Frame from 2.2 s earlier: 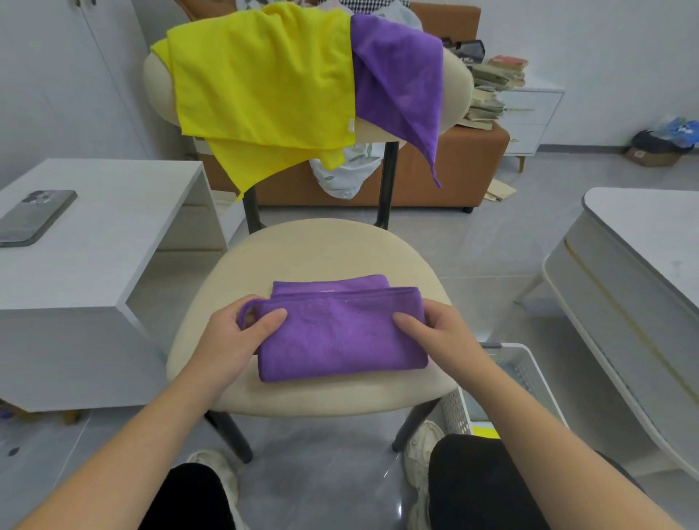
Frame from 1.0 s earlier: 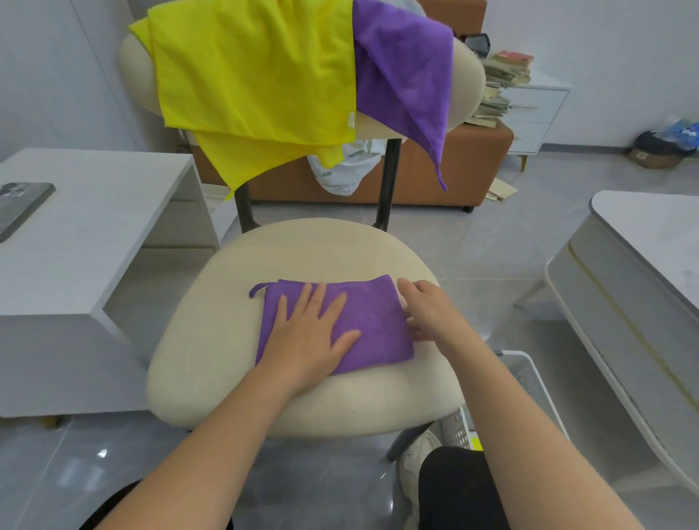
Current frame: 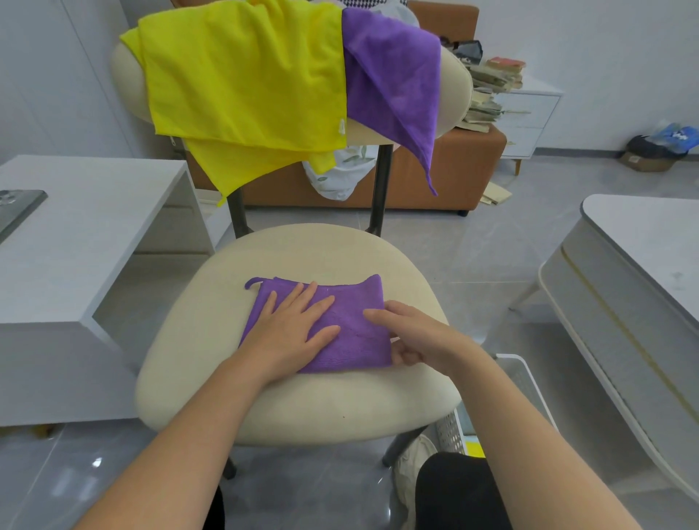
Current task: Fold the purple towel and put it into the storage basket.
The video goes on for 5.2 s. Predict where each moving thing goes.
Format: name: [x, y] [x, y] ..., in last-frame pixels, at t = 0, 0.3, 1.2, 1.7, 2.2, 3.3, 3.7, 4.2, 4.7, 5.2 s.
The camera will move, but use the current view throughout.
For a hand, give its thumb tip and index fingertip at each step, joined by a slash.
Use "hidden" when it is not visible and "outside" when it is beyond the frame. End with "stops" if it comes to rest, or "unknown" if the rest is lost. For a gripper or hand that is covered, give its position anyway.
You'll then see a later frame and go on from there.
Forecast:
purple towel: [325, 326] [325, 327] [311, 327] [318, 311] [328, 327] [338, 322] [335, 336] [334, 310] stops
left hand: [336, 324]/[333, 291] [335, 324]/[333, 291] [280, 302]/[263, 273] [298, 298]/[280, 280] [296, 330]/[289, 334] [294, 353]/[304, 301] [284, 356]/[316, 337] [288, 292]/[280, 315] [281, 289]/[274, 298] [324, 302]/[319, 282]
right hand: [366, 310]/[367, 325] [362, 315]/[369, 331] [333, 328]/[352, 292] [339, 320]/[344, 288] [393, 320]/[357, 283] [364, 352]/[352, 315] [373, 360]/[355, 338] [382, 288]/[385, 309] [380, 286]/[384, 301] [349, 303]/[350, 280]

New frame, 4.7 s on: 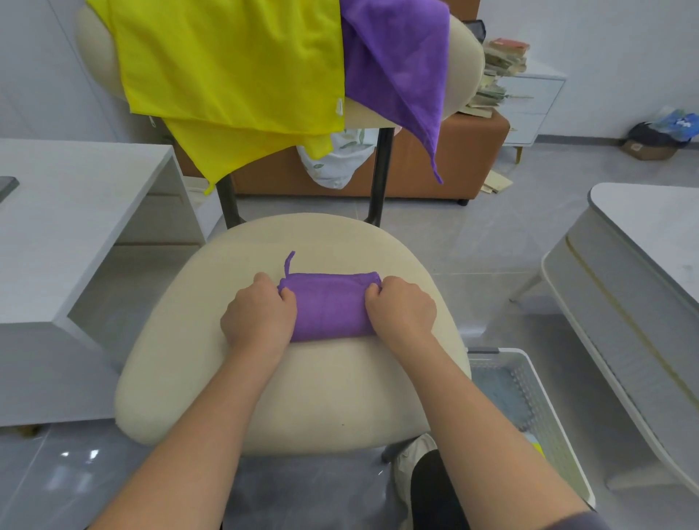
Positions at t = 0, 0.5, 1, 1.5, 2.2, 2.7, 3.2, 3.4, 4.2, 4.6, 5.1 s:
purple towel: [331, 306] [332, 306] [333, 305] [329, 307] [334, 306] [333, 302] [331, 283] [338, 286] [486, 309] [536, 399] [501, 411]
left hand: [274, 285]/[267, 295] [320, 299]/[315, 277] [309, 283]/[286, 247] [278, 290]/[259, 261] [311, 330]/[321, 277] [306, 332]/[315, 297] [301, 286]/[304, 279] [306, 267]/[311, 272] [449, 291]/[436, 280] [502, 388]/[477, 358] [470, 401]/[452, 370]
right hand: [381, 281]/[385, 297] [347, 300]/[348, 274] [361, 281]/[369, 246] [375, 295]/[379, 265] [361, 335]/[352, 280] [377, 318]/[358, 294] [376, 276]/[368, 273] [387, 252]/[378, 269] [524, 309]/[519, 317] [568, 414]/[564, 417] [532, 418]/[529, 417]

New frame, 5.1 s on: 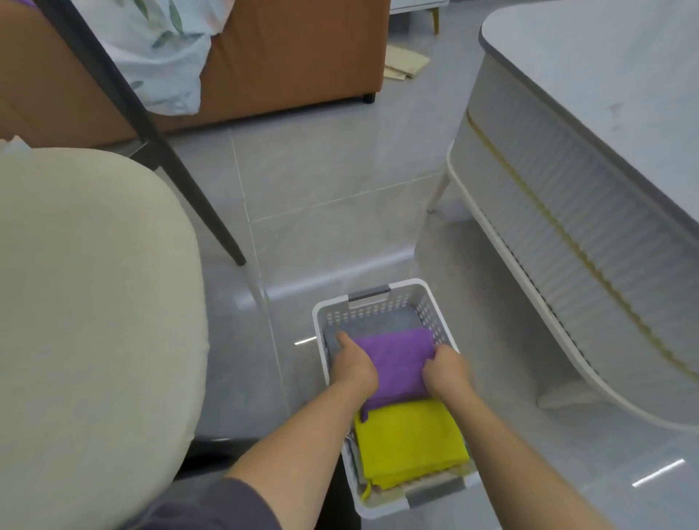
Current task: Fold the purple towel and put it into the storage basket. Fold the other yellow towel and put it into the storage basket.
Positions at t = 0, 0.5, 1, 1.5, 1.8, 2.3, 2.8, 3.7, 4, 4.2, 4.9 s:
purple towel: [398, 365] [394, 367] [390, 370] [391, 369] [371, 393] stops
left hand: [354, 365]/[333, 328] [352, 365]/[342, 334] [366, 382]/[367, 355] [367, 381]/[366, 349] [295, 315]/[308, 281] outside outside outside outside unknown
right hand: [436, 363]/[436, 360] [429, 362]/[424, 345] [413, 376]/[402, 349] [408, 363]/[403, 339] [363, 321]/[356, 287] outside outside outside unknown

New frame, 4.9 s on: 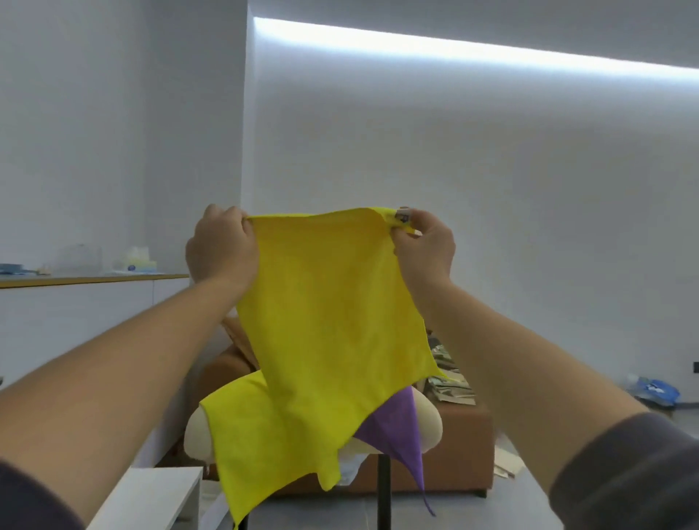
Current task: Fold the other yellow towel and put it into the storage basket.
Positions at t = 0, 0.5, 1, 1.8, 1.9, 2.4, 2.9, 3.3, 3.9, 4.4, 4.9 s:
yellow towel with white tag: [333, 311] outside outside outside outside outside outside outside outside outside outside
left hand: [236, 214]/[240, 223] [231, 435]/[227, 440] outside outside outside outside outside outside outside outside outside
right hand: [399, 232]/[393, 211] [432, 448]/[424, 439] outside outside outside outside outside outside outside outside outside

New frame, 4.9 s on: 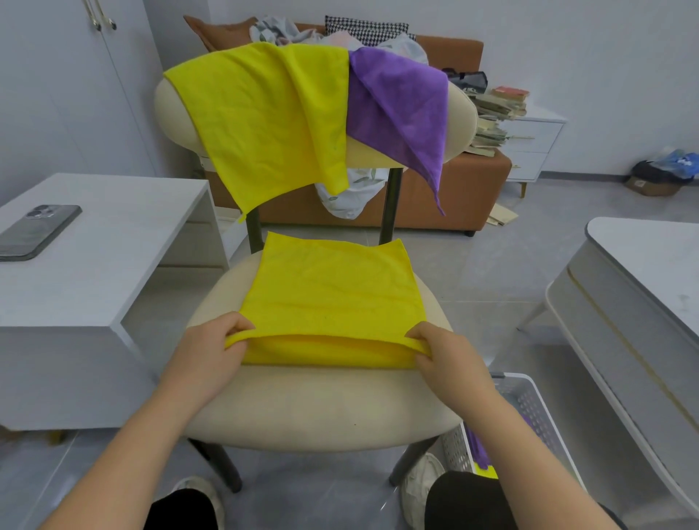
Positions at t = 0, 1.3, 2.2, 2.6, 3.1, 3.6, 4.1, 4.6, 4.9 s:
yellow towel with white tag: [331, 306] [333, 352] [334, 330] [335, 331] [335, 331] [335, 333] [337, 332] [339, 329] [332, 326]
left hand: [243, 343]/[259, 335] [241, 307]/[239, 330] [251, 270]/[248, 274] [249, 272]/[249, 283] [305, 293]/[288, 267] [304, 295]/[289, 268] [321, 301]/[314, 274] [332, 307]/[324, 278] [279, 309]/[272, 281]
right hand: [420, 351]/[405, 335] [428, 315]/[428, 329] [413, 280]/[411, 278] [423, 282]/[419, 267] [396, 280]/[382, 265] [363, 287]/[368, 269] [361, 290]/[364, 270] [357, 296]/[365, 273] [382, 292]/[393, 274]

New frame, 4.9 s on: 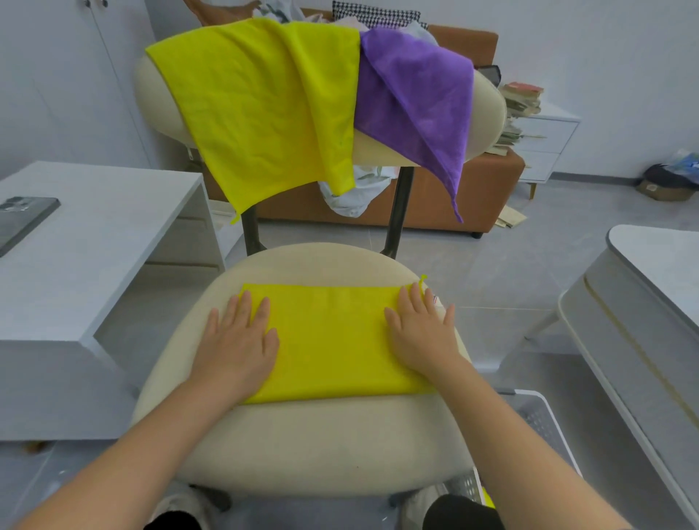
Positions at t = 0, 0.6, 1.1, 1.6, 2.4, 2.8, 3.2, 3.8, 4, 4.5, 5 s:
yellow towel with white tag: [332, 342] [337, 342] [318, 333] [327, 335] [326, 360] [322, 358] [321, 353] [324, 353] [331, 358] [326, 377] [329, 361]
left hand: [273, 324]/[267, 291] [287, 354]/[278, 315] [297, 356]/[265, 333] [260, 323]/[247, 306] [316, 402]/[311, 337] [321, 436]/[309, 416] [337, 455]/[332, 442] [315, 445]/[328, 419] [256, 431]/[296, 394] [265, 437]/[267, 430] [270, 301]/[262, 335]
right hand: [389, 306]/[402, 285] [382, 354]/[398, 324] [395, 354]/[390, 350] [415, 337]/[415, 325] [355, 377]/[361, 328] [376, 360]/[383, 319] [388, 424]/[355, 367] [360, 435]/[339, 406] [377, 429]/[354, 407] [416, 422]/[386, 407] [394, 328]/[390, 341]

